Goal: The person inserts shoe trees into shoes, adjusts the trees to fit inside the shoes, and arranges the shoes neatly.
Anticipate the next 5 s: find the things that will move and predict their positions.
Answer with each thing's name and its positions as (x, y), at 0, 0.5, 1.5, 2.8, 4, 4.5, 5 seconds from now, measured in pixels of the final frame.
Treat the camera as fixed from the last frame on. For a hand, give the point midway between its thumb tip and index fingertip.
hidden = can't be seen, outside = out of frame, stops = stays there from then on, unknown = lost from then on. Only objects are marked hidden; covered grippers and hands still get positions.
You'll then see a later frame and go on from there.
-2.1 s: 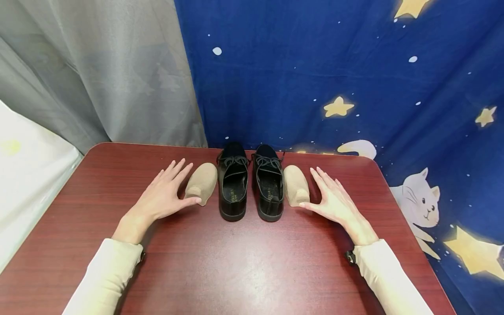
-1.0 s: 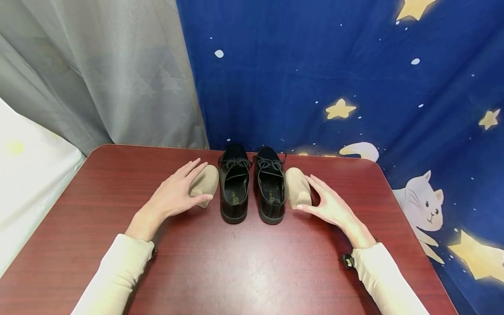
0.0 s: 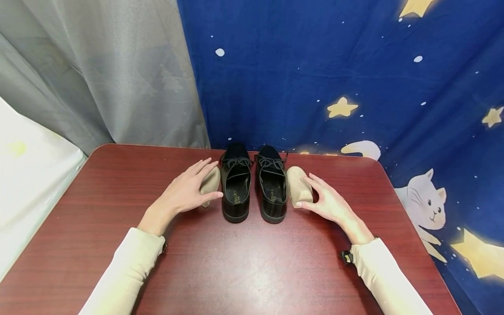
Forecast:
left hand: (215, 178) (219, 177) (225, 175) (238, 168) (244, 173) (248, 173) (252, 174)
right hand: (296, 191) (296, 191) (296, 192) (300, 188) (301, 184) stops

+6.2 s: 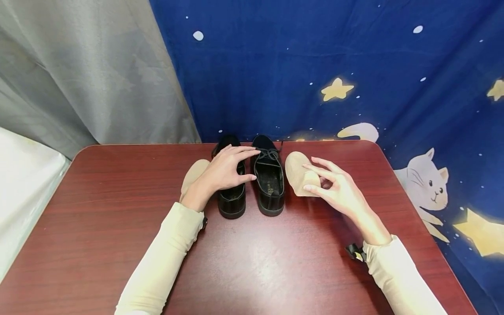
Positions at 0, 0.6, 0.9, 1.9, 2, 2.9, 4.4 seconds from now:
beige foam shoe tree: (302, 174) (300, 178) (299, 181) (294, 185) (294, 186) (287, 188) (277, 192)
right hand: (300, 178) (300, 181) (300, 184) (295, 190) (295, 191) (288, 193) (278, 196)

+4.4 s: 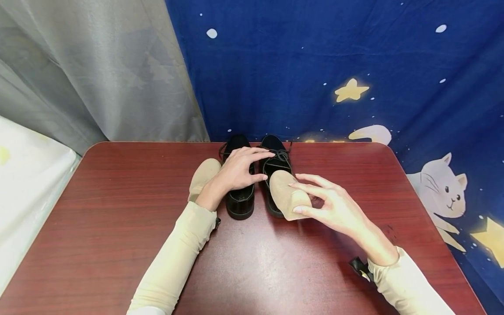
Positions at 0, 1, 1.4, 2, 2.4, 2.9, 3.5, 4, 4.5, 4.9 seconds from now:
beige foam shoe tree: (288, 195) (286, 193) (285, 193) (284, 190) (283, 188) (283, 187) stops
right hand: (289, 199) (285, 197) (284, 196) (283, 193) (282, 190) (281, 189) (279, 187) (279, 187) (278, 182) (282, 182)

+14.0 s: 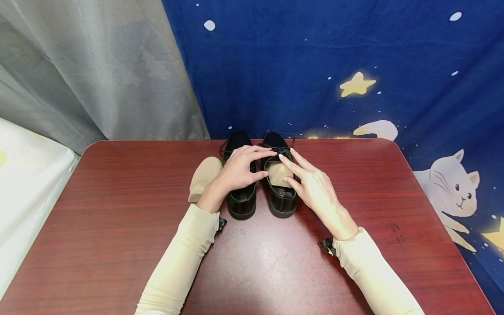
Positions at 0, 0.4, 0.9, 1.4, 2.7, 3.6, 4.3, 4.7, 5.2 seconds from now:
left hand: (268, 164) (268, 164) (268, 164) (268, 164) (263, 163) (254, 162) (244, 163) (238, 166) (232, 167)
right hand: (278, 168) (278, 167) (278, 166) (277, 165) (275, 161) (267, 161) (261, 162) (255, 162) (252, 162)

